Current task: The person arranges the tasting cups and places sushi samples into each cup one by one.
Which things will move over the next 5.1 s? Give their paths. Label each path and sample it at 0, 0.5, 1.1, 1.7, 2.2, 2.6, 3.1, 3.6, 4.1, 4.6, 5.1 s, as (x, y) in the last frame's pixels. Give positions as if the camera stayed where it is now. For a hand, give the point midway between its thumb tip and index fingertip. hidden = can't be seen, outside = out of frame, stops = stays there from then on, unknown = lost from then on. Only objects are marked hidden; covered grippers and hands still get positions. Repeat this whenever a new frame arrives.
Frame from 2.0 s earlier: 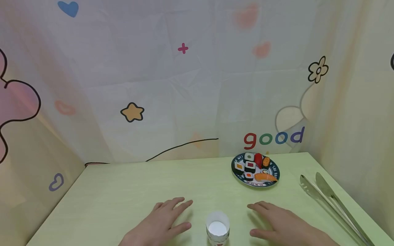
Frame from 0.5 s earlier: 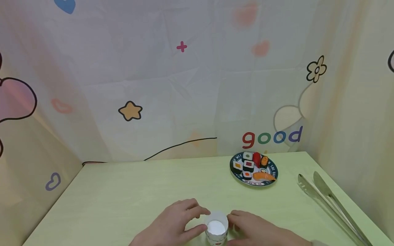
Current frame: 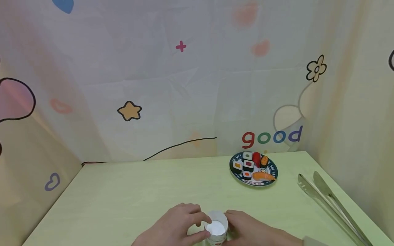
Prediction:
paper cup with red print: (217, 225) (217, 225) (217, 224) (217, 225) (217, 223) (218, 219) (215, 210) (206, 199) (191, 194) (178, 195) (170, 196)
left hand: (211, 221) (212, 224) (211, 227) (209, 227) (211, 223) (210, 218) (209, 211) (200, 199) (190, 197) (178, 199) (171, 198)

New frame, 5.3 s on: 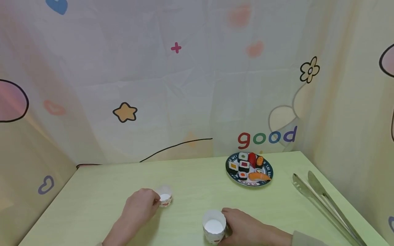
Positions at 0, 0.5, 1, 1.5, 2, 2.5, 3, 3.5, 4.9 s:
left hand: (165, 199) (160, 198) (163, 194) (178, 196) (195, 205) (207, 215) (209, 221) stops

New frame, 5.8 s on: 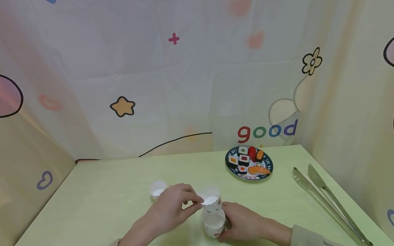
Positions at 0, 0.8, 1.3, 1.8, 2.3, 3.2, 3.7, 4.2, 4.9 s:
paper cup with pale print: (211, 200) (192, 185) (183, 185) stops
left hand: (204, 200) (188, 187) (183, 187) (183, 188) (183, 189) (202, 199) (207, 218) (207, 220) (208, 215)

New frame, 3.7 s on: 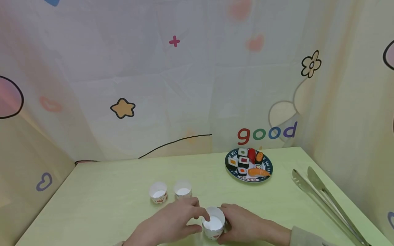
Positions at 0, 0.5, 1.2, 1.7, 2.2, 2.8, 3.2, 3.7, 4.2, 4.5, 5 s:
paper cup with blue print: (214, 219) (214, 220) (215, 217) (214, 209) (213, 214) (213, 209) (209, 189) (204, 185) (207, 187) stops
left hand: (207, 220) (206, 223) (208, 217) (207, 207) (204, 212) (206, 207) (202, 188) (201, 186) (204, 186) stops

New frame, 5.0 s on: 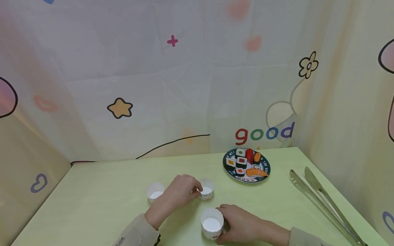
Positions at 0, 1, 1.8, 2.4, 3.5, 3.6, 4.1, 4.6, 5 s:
stack of white patterned paper cups: (212, 224) (215, 224) (220, 224) (224, 226) (225, 230) (226, 230) (226, 233) (227, 230) (227, 228)
paper cup with red print: hidden hidden (220, 221) (224, 223) (226, 222) (226, 221) (228, 215) (226, 205) (225, 198)
left hand: (203, 188) (206, 197) (212, 215) (214, 221) (217, 218) (217, 217) (218, 211) (218, 202) (218, 195)
right hand: (213, 223) (216, 222) (220, 224) (222, 224) (223, 223) (222, 223) (223, 221) (223, 221) (225, 224)

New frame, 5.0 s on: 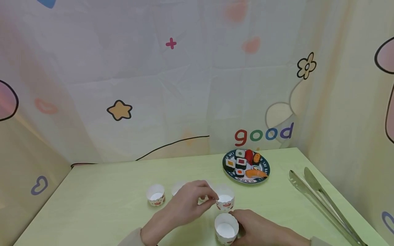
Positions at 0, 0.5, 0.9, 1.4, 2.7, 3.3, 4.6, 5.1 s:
paper cup with red print: (225, 199) (224, 193) (225, 191) (226, 189) stops
left hand: (217, 196) (217, 191) (218, 190) (218, 188) (222, 185) (223, 186) (213, 196) (210, 203)

